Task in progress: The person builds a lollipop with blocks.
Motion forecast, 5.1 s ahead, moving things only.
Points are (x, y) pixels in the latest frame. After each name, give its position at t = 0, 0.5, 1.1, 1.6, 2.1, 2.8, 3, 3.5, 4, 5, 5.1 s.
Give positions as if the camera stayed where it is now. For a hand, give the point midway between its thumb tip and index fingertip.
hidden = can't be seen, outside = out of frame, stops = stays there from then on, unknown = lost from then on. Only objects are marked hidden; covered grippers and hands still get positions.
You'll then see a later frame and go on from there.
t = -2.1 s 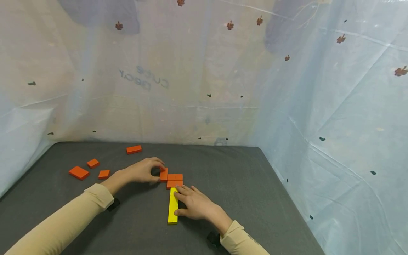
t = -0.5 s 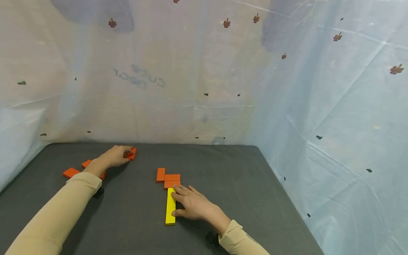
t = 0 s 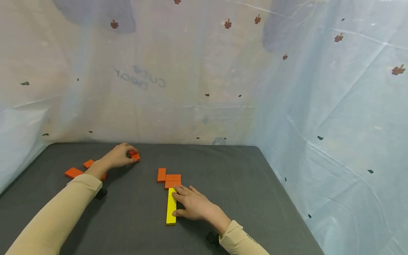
narrow orange rectangular block: (135, 155) (148, 156) (171, 162) (183, 169) (186, 173) stops
left hand: (134, 158) (147, 158) (170, 165) (182, 171) (185, 177) (184, 174) (184, 174) (180, 166) (149, 160) (100, 176) (100, 177)

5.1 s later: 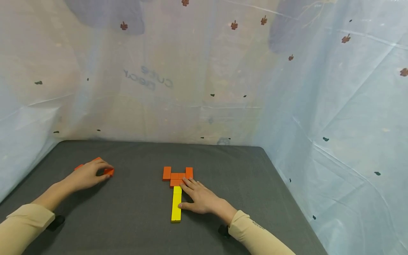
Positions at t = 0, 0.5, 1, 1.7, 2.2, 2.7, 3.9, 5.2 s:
small orange square block: (109, 172) (109, 172) (118, 168) (149, 162) (165, 164) (173, 167) stops
left hand: (107, 173) (107, 173) (117, 169) (147, 164) (164, 166) (172, 169) (174, 171) (131, 153)

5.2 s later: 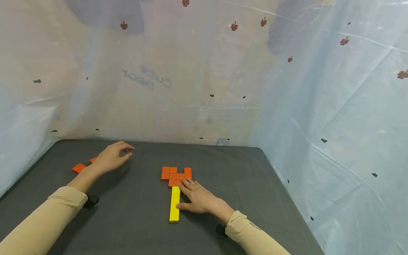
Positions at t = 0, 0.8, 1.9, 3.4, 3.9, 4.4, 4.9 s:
small orange square block: (94, 160) (97, 162) (101, 158) (160, 157) (174, 163) (180, 168) (181, 169)
left hand: (129, 153) (95, 158) (97, 159) (158, 159) (172, 165) (177, 169) (179, 170)

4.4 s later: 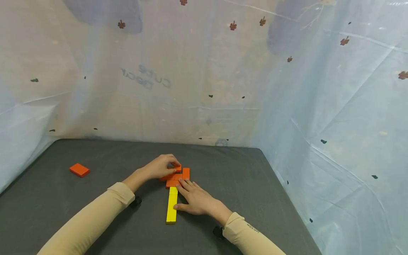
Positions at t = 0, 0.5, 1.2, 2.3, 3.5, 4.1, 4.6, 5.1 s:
wide orange rectangular block: (79, 169) (79, 169) (79, 169) (79, 169) (78, 170) (79, 171) (80, 171) (90, 168)
left hand: (175, 169) (177, 171) (176, 172) (123, 163) (76, 168) (75, 170) (75, 172) (85, 168)

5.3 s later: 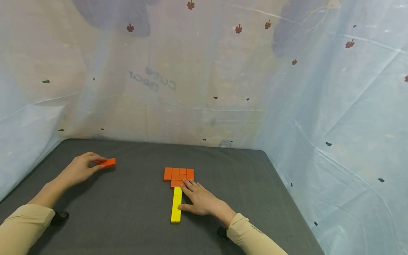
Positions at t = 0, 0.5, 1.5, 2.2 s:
wide orange rectangular block: (107, 163) (135, 162) (175, 163) hidden
left hand: (100, 165) (130, 164) (171, 165) unknown

